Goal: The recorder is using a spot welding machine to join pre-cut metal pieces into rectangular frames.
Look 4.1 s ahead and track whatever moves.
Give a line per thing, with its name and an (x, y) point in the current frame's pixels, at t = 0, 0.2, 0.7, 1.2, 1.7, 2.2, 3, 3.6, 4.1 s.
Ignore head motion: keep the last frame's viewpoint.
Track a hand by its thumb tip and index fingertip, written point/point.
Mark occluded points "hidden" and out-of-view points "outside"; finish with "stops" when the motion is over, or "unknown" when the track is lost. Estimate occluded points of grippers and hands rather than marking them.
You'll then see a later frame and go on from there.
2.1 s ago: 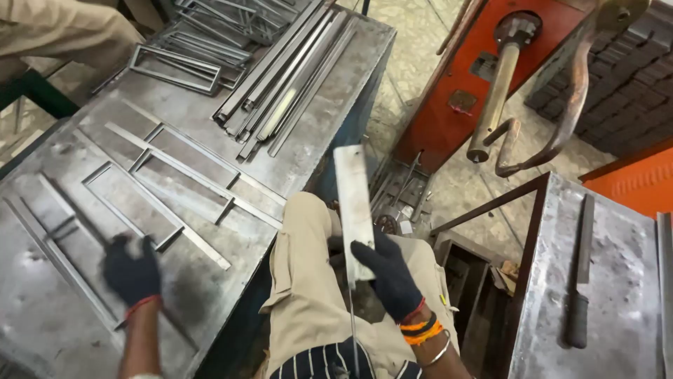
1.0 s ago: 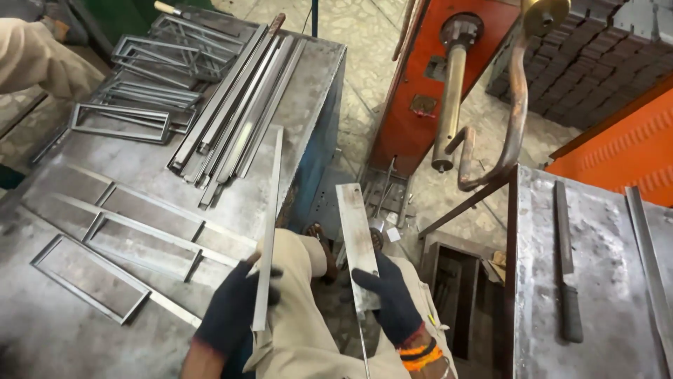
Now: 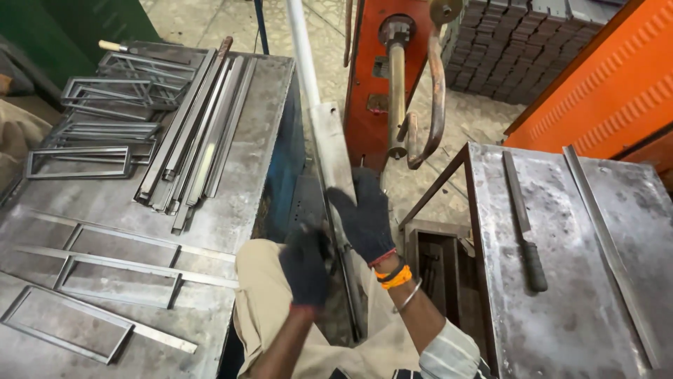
flat metal jig plate with rod: (333, 158) (302, 191) (287, 237) (301, 236) (313, 230) (314, 218) (356, 207) (427, 233) (429, 211)
long metal channel strip: (328, 174) (297, 201) (283, 253) (299, 252) (313, 249) (321, 246) (354, 224) (426, 240) (426, 209)
rectangular metal frame with rail: hidden hidden (109, 260) (117, 249) (105, 217) (261, 191) (327, 202) (412, 229) (415, 186)
left hand: (310, 233)/(320, 238) (294, 184)/(307, 188) (257, 209)/(276, 210) (168, 244)/(171, 238) (154, 204)/(160, 196) (219, 124)/(217, 97) (288, 156)/(297, 154) (379, 235)/(361, 189) (380, 204)/(367, 160)
right hand: (331, 189)/(341, 179) (315, 227)/(321, 213) (315, 258)/(288, 295) (339, 254)/(309, 287) (350, 252)/(319, 286) (342, 264)/(327, 277) (376, 260)/(359, 288) (442, 303)/(399, 301) (436, 269)/(399, 278)

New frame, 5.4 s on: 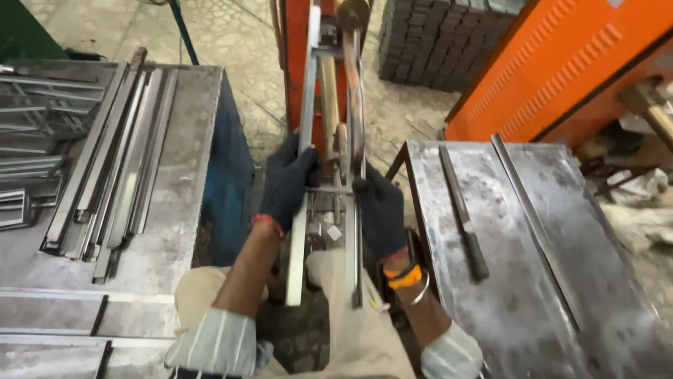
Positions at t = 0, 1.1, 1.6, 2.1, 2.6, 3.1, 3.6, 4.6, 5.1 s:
flat metal jig plate with rod: hidden hidden (258, 253) outside (205, 260) (267, 257) (265, 263) (262, 260) (264, 266)
long metal channel strip: (354, 158) (346, 282) (241, 255) outside outside stops
rectangular metal frame with rail: (329, 121) (320, 263) (217, 238) outside outside stops
long metal channel strip: hidden hidden hidden hidden hidden (144, 142) (144, 145) (168, 163) (191, 255)
long metal channel strip: hidden hidden hidden hidden hidden (150, 128) (150, 132) (174, 156) (166, 173)
left hand: (313, 148)/(316, 137) (290, 310)/(294, 287) (219, 280)/(216, 272) outside (126, 300)/(115, 290) (138, 217)/(137, 210) (140, 213)/(132, 208) (170, 233)/(169, 235) (198, 279)/(218, 288)
right hand: (359, 182)/(360, 167) (335, 356)/(331, 328) (260, 299)/(282, 304) outside (213, 291)/(202, 264) (269, 275)/(273, 258) (270, 280)/(273, 264) (267, 279)/(267, 266) (270, 286)/(267, 267)

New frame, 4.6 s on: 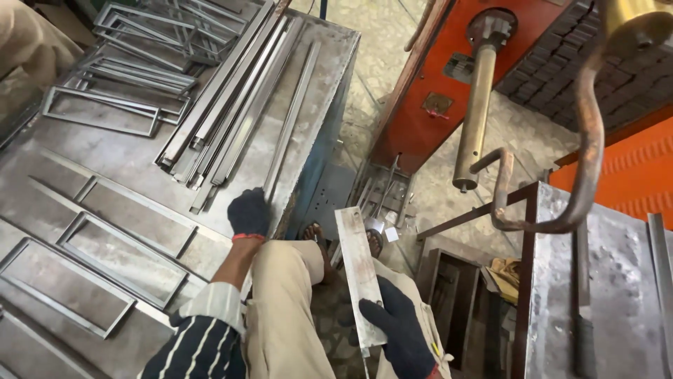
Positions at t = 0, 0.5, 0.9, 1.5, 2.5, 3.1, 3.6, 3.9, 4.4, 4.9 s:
flat metal jig plate with rod: (360, 276) (367, 288) (359, 267) (389, 217) (261, 273) (328, 255) (330, 250) (358, 256) (454, 287) (536, 309)
long metal channel strip: (286, 132) (295, 244) (322, 153) (374, 219) (264, 302) (325, 281) (329, 283) (356, 287) (446, 319) (516, 330)
long metal channel strip: (293, 126) (283, 140) stops
rectangular metal frame with rail: (121, 260) (121, 260) (121, 260) (121, 260) (121, 260) (130, 233) (204, 170) (311, 210) (417, 285) (502, 281)
left hand: (262, 199)/(261, 200) (288, 266)/(302, 281) (335, 233)/(340, 231) (348, 278)/(352, 281) (215, 245)/(206, 235) (148, 225)/(162, 214) (171, 135)/(129, 93) (284, 174)/(279, 146) (402, 239)/(399, 207) (458, 278)/(457, 225)
right hand: (363, 302)/(359, 282) (370, 315)/(366, 288) (360, 289)/(371, 282) (380, 246)/(392, 232) (310, 299)/(277, 327) (370, 301)/(335, 335) (358, 309)/(343, 332) (384, 331)/(371, 323) (463, 376)/outside (525, 378)/outside

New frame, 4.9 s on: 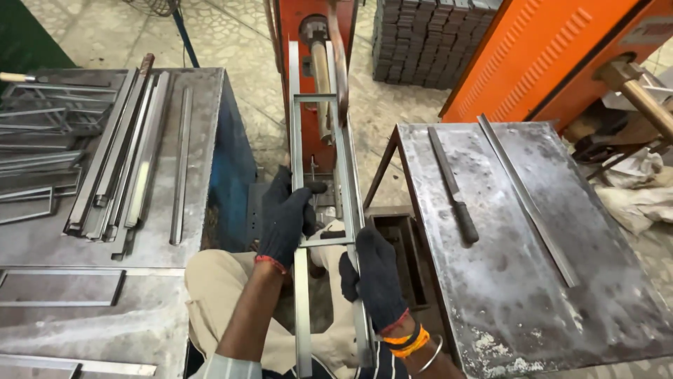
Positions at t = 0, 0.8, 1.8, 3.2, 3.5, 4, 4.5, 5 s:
flat metal jig plate with rod: (355, 181) hidden hidden (210, 317) (207, 311) (228, 259) (291, 240) (285, 246)
long metal channel strip: (348, 200) (344, 156) (346, 144) (82, 291) outside outside stops
long metal channel strip: (181, 165) (181, 165) (181, 165) (181, 165) (181, 165) (181, 165) (178, 147) (173, 146)
rectangular metal frame with rail: (322, 171) (316, 125) (322, 114) (51, 298) outside outside stops
left hand: (306, 187)/(295, 153) (303, 145)/(311, 145) (314, 128)/(316, 124) (66, 309)/(64, 307) outside (88, 345)/(76, 339) (173, 220)/(173, 221) (183, 223)/(173, 213)
right hand: (365, 229)/(355, 257) (355, 185)/(340, 204) (360, 171)/(348, 181) (231, 322)/(246, 328) (221, 320)/(210, 320) (237, 283)/(227, 272) (289, 251)/(289, 245) (284, 258)/(282, 254)

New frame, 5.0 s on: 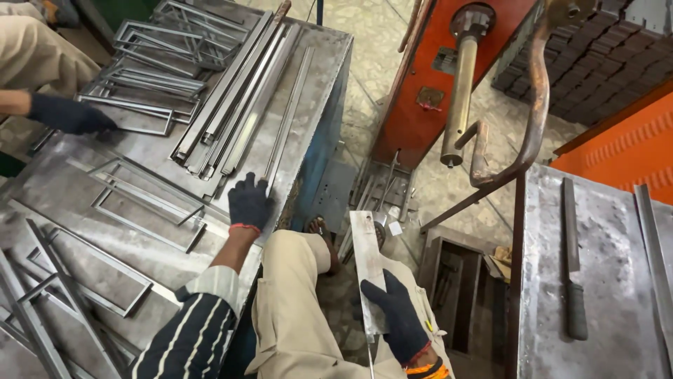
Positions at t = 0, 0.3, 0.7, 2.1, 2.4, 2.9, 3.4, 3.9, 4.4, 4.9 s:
flat metal jig plate with rod: (369, 272) (371, 271) (371, 275) (365, 273) (353, 257) (341, 253) (348, 215) (360, 187) (269, 249) (289, 252)
long metal channel strip: (289, 121) (290, 118) (286, 121) (280, 134) stops
long metal channel strip: hidden hidden hidden (263, 110) (272, 122) (293, 208) (324, 127) (347, 201) (269, 270) (291, 271)
left hand: (271, 198)/(265, 184) (289, 207)/(277, 189) (282, 201)/(269, 187) (251, 192)/(239, 185) (245, 188)/(240, 188) (294, 231)/(300, 233) (334, 224)/(338, 221) (327, 221)/(332, 225) (239, 216)/(263, 221) (156, 291)/(161, 276)
right hand: (365, 285)/(362, 276) (366, 284)/(363, 276) (367, 285)/(364, 278) (361, 283)/(359, 279) (349, 269)/(348, 258) (339, 266)/(339, 259) (349, 243)/(362, 238) (355, 226)/(368, 210) (303, 292)/(279, 301) (325, 288)/(303, 316)

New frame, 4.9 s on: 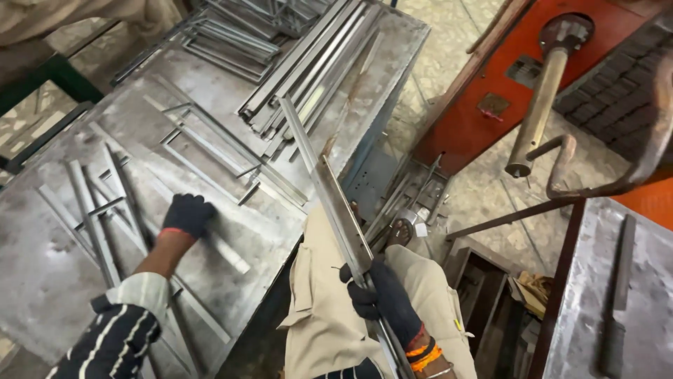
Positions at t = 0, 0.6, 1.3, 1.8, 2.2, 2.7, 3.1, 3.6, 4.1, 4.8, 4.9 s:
flat metal jig plate with rod: (345, 216) (390, 208) (464, 229) (575, 261) (563, 247) hidden hidden hidden hidden (472, 229) (424, 226)
long metal channel strip: (343, 234) (383, 228) (453, 241) (549, 276) (555, 242) (561, 242) (560, 225) (575, 181) (517, 269) (465, 232) (417, 223)
rectangular metal frame with rail: (153, 200) (233, 118) (424, 215) (576, 241) (575, 218) (595, 206) (591, 182) (609, 132) (532, 244) (473, 209) (413, 199)
left hand: (205, 225)/(212, 213) (252, 90)/(266, 81) (418, 122)/(421, 108) (545, 181)/(545, 174) (528, 181)/(538, 171) (531, 201)/(531, 205) (519, 194)/(533, 173) (541, 144)/(537, 144) (469, 257)/(475, 243) (437, 231)/(430, 195) (390, 219)/(388, 194)
right hand: (372, 257)/(345, 278) (413, 257)/(384, 269) (464, 307)/(439, 276) (546, 327)/(494, 300) (536, 305)/(496, 306) (553, 285)/(529, 269) (548, 259)/(520, 256) (573, 211)/(543, 218) (469, 332)/(465, 309) (447, 264)/(451, 284) (413, 266)/(423, 286)

